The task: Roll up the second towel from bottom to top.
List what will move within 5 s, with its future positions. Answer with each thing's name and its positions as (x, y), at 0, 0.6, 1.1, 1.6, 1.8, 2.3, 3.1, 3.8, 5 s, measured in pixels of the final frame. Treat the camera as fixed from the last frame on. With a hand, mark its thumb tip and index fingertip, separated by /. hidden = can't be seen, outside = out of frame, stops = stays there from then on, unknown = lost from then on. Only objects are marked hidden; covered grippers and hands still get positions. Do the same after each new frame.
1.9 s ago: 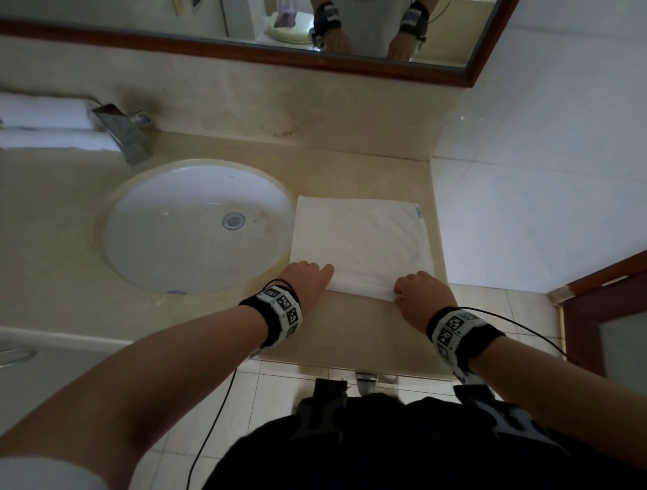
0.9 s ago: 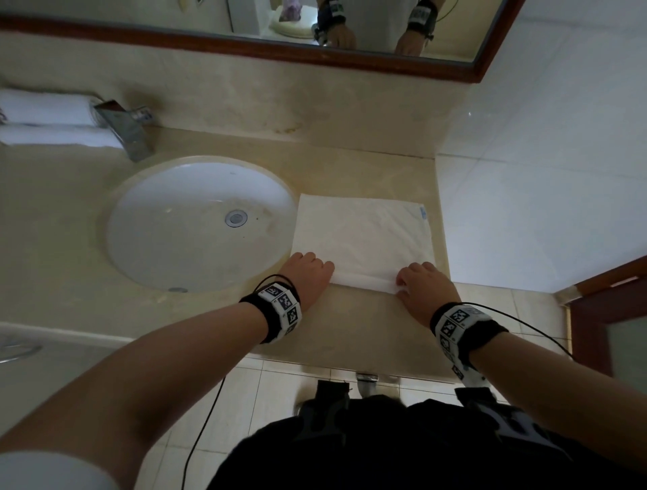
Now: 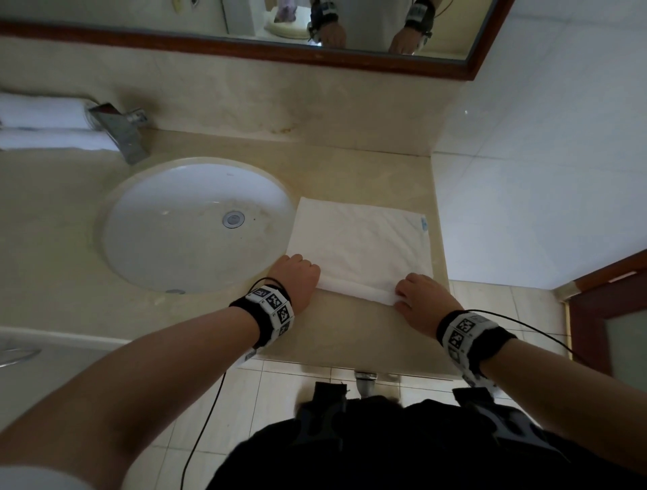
white hand towel with blue tag: (360, 251) (359, 247) (360, 246) (359, 243) (359, 243) (359, 239) (357, 236) (362, 231) (363, 231)
left hand: (307, 275)/(310, 274) (305, 268)/(308, 269) (310, 264)/(311, 267) (306, 265)/(311, 267) (309, 268)/(309, 272) (310, 257)/(316, 255) (316, 254)/(315, 257) (314, 242)/(316, 242) (319, 246)/(321, 245)
right hand: (396, 300)/(398, 295) (395, 281)/(392, 283) (401, 280)/(396, 275) (400, 268)/(397, 271) (389, 284)/(395, 275) (397, 264)/(397, 261) (391, 264)/(396, 262) (398, 249)/(398, 246) (399, 246)/(393, 243)

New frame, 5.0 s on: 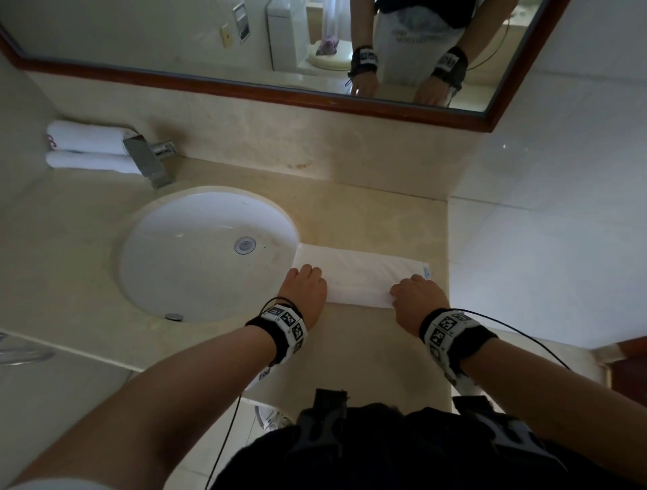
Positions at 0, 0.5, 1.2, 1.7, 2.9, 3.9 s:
left hand: (313, 290)/(316, 288) (320, 288)/(322, 282) (321, 278)/(323, 280) (320, 281)/(325, 278) (322, 273)/(328, 267) (327, 260)/(325, 263)
right hand: (397, 298)/(392, 293) (398, 294)/(397, 288) (386, 300)/(392, 289) (394, 287)/(393, 283) (393, 284)/(391, 274) (395, 265)/(392, 269)

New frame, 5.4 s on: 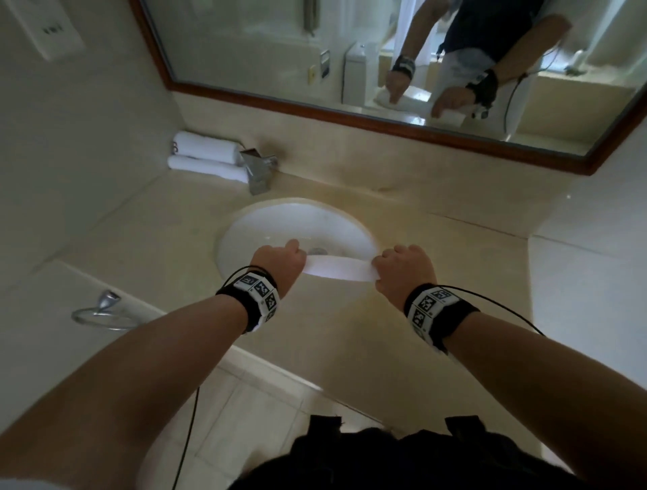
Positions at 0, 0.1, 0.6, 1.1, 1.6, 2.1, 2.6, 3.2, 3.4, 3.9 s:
white hand towel with blue tag: (340, 268) (310, 265) (213, 237) (173, 195) (183, 173) (194, 169) (201, 170) stops
left hand: (290, 264)/(295, 260) (259, 263)/(265, 260) (162, 238)/(170, 233) (129, 196)/(135, 192) (146, 181)/(150, 172) (167, 181)/(169, 168) (175, 183)/(176, 173) (176, 172)/(180, 167) stops
right hand: (384, 272)/(381, 269) (352, 268)/(352, 264) (250, 241)/(255, 237) (206, 197)/(209, 192) (208, 176)/(211, 171) (216, 173)/(217, 165) (221, 171)/(223, 165) (219, 181)/(221, 176) (223, 178)/(224, 175) (225, 175)/(226, 171)

